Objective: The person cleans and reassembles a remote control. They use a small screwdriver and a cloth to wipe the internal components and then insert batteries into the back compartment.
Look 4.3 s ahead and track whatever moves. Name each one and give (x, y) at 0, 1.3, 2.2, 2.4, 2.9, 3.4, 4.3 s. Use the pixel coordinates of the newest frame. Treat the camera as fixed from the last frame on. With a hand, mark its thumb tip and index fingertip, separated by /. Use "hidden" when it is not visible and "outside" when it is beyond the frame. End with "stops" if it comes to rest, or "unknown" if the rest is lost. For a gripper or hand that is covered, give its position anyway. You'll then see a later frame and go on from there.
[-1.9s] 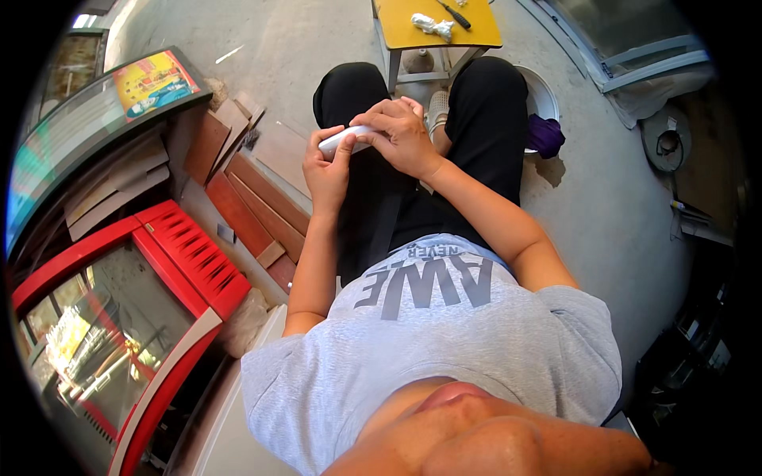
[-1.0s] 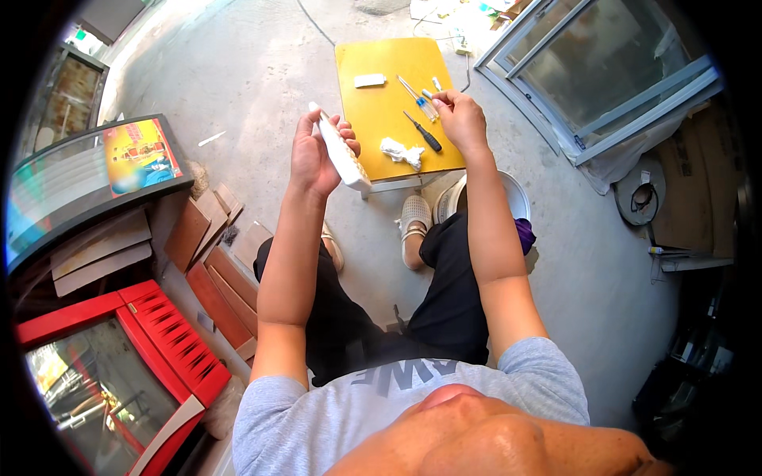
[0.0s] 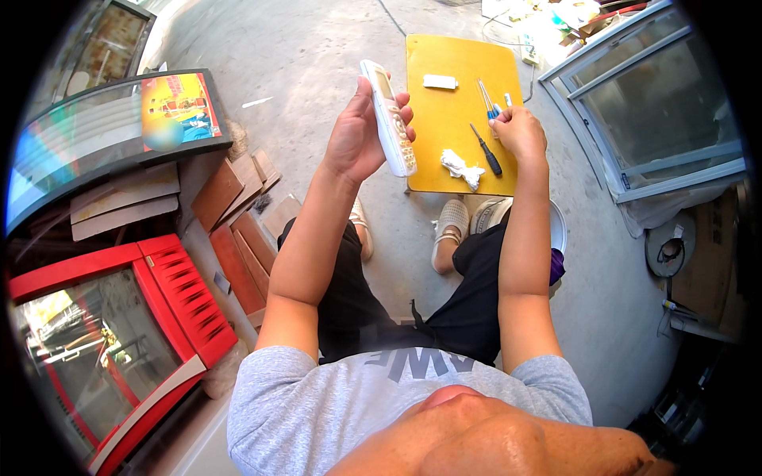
white remote control: (389, 118) (388, 129) (375, 130) (375, 130) (370, 127) (368, 127) (365, 120)
small blue-handled screwdriver with dark shaft: (493, 106) (500, 97) (407, 130) (406, 139) (378, 135) (379, 135) hidden
left hand: (357, 79)/(392, 78) (356, 91)/(389, 84) (332, 93)/(370, 81) (331, 93)/(367, 81) (328, 94)/(366, 77) (328, 95)/(360, 80) (325, 102)/(365, 81)
right hand: (491, 122)/(502, 125) (501, 108)/(508, 104) (418, 139)/(408, 120) (416, 150)/(403, 127) (402, 154)/(386, 133) (401, 157)/(387, 132) (386, 173)/(371, 140)

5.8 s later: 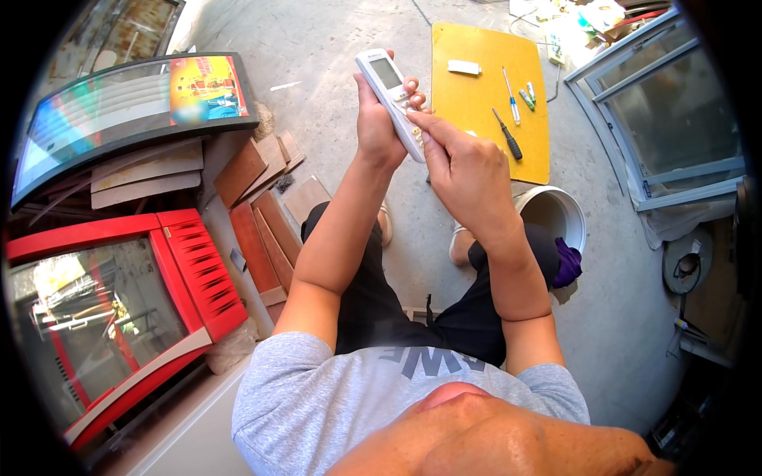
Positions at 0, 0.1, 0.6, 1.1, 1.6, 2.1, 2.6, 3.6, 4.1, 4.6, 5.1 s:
white remote control: (393, 104) (392, 103) (386, 100) (386, 102) (385, 102) (368, 103) (386, 107) (385, 106) (393, 105) (402, 107) (420, 98)
small blue-handled screwdriver with dark shaft: (411, 114) hidden hidden hidden hidden hidden (413, 105) (437, 120) (435, 126) (422, 129) (451, 111)
left hand: (357, 73)/(393, 54) (355, 74)/(391, 55) (346, 77)/(379, 56) (353, 80)/(381, 70) (355, 84)/(383, 78) (321, 84)/(355, 68) (341, 85)/(374, 73) (346, 77)/(389, 65) (351, 74)/(401, 63) (354, 71)/(413, 79) (403, 77)/(437, 88)
right hand: (428, 136)/(416, 117) (425, 142)/(415, 121) (418, 142)/(407, 120) (413, 142)/(403, 118) (409, 136)/(399, 112) (414, 142)/(400, 123) (418, 114)/(410, 90) (397, 143)/(422, 127) (397, 149)/(420, 123) (402, 150)/(420, 142) (423, 133)/(441, 121)

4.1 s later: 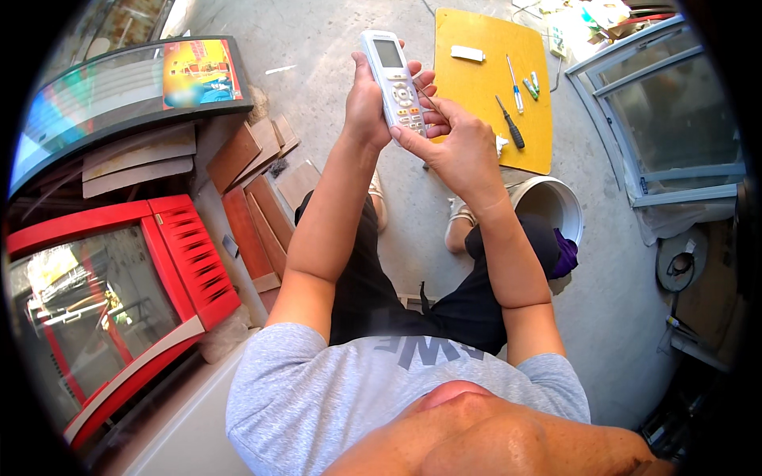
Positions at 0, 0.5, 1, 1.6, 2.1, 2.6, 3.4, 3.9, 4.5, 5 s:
white remote control: (395, 87) (404, 90) (423, 81) (457, 104) (462, 107) (471, 107) (453, 107) (455, 106) (453, 104) (442, 111)
small blue-handled screwdriver with dark shaft: (438, 109) (425, 112) (455, 96) (495, 87) (492, 91) (525, 94) (500, 108) (495, 110) (498, 106) (476, 111)
left hand: (351, 54)/(404, 46) (356, 52)/(415, 62) (406, 59)/(440, 72) (438, 84)/(464, 84) (446, 90)/(469, 86) (471, 114)/(468, 101) (446, 112)/(452, 97) (448, 110)/(450, 100) (451, 110)/(449, 97) (444, 116)/(445, 105)
right hand: (399, 132)/(422, 107) (404, 133)/(422, 126) (426, 116)/(444, 105) (454, 95)/(475, 85) (452, 99)/(472, 102) (484, 95)/(498, 67) (467, 111)/(467, 97) (464, 108)/(465, 100) (468, 109)/(468, 98) (459, 116)/(459, 105)

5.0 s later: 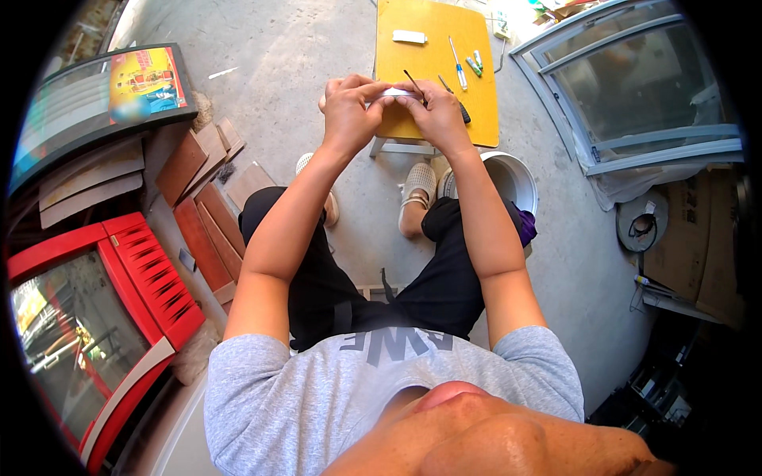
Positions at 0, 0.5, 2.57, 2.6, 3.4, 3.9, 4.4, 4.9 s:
white remote control: (385, 94) (384, 95) (369, 93) (368, 94) (383, 85) (395, 93) (405, 121) (352, 93)
small blue-handled screwdriver with dark shaft: (419, 92) (420, 94) (413, 88) (413, 87) (465, 87) (462, 73) (455, 63) (390, 74)
left hand: (387, 99)/(387, 89) (385, 100)/(387, 91) (356, 100)/(356, 85) (357, 101)/(357, 86) (381, 90)/(380, 77) (392, 94)/(392, 82) (382, 72)/(407, 93) (301, 54)/(357, 50)
right hand: (403, 97)/(402, 87) (403, 99)/(401, 91) (386, 95)/(389, 84) (387, 95)/(389, 84) (473, 96)/(471, 86) (466, 82)/(463, 71) (434, 71)/(424, 69) (399, 91)/(390, 62)

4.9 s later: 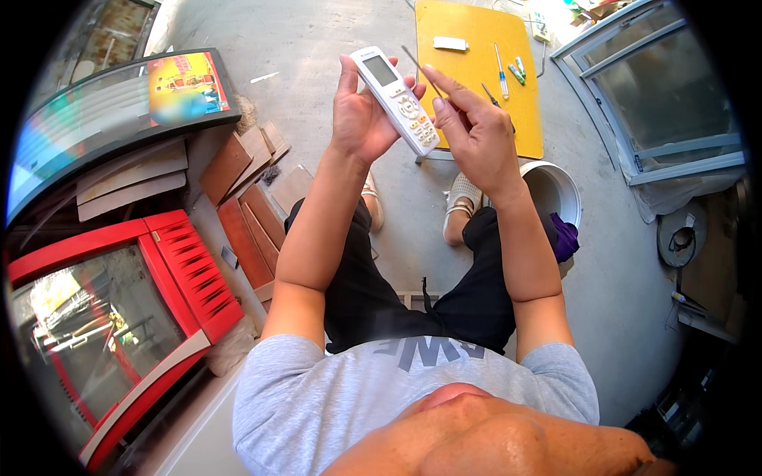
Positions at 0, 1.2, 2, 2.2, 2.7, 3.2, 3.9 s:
white remote control: (395, 102) (376, 91) (377, 94) (380, 97) (387, 98) (386, 96) (378, 93)
small blue-handled screwdriver with dark shaft: (432, 84) (374, 111) (376, 114) (375, 116) (380, 117) (373, 113) (392, 126)
left hand: (341, 63)/(398, 59) (313, 71)/(368, 61) (312, 71)/(372, 62) (314, 72)/(373, 64) (328, 71)/(385, 68) (322, 70)/(382, 62) (317, 63)/(374, 61)
right hand: (442, 103)/(432, 73) (398, 145)/(384, 117) (399, 138)/(387, 116) (395, 150)/(387, 123) (398, 148)/(390, 121) (393, 144)/(382, 115) (399, 136)/(398, 130)

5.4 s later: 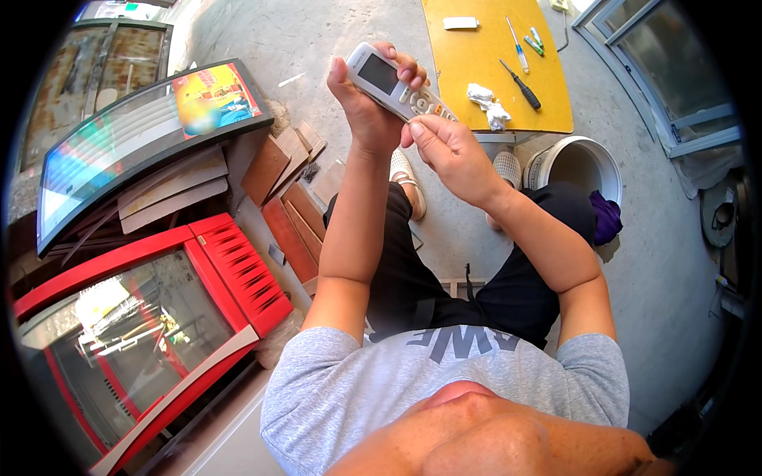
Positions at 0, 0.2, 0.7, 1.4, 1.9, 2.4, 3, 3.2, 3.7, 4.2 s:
white remote control: (400, 89) (400, 89) (396, 88) (403, 87) (436, 75) (439, 82) (444, 85) (446, 80) (428, 60) (421, 59)
small blue-handled screwdriver with dark shaft: (405, 120) (405, 120) (401, 118) (435, 84) (451, 91) (462, 95) (469, 103) (466, 83) (538, 71) (533, 65)
left hand: (324, 61)/(391, 59) (323, 62)/(389, 60) (322, 61)/(381, 57) (333, 56)/(378, 57) (423, 62)/(406, 43) (441, 87)/(432, 70) (444, 87)/(437, 72) (439, 80)/(432, 69) (390, 64)/(403, 65) (385, 66)/(397, 66)
right hand: (414, 127)/(408, 147) (414, 128)/(408, 145) (417, 134)/(414, 131) (433, 103)/(432, 83) (453, 88)/(448, 68) (461, 86)/(454, 68) (462, 85)/(458, 73) (461, 82)/(462, 66) (542, 73)/(547, 65) (524, 93)/(534, 90)

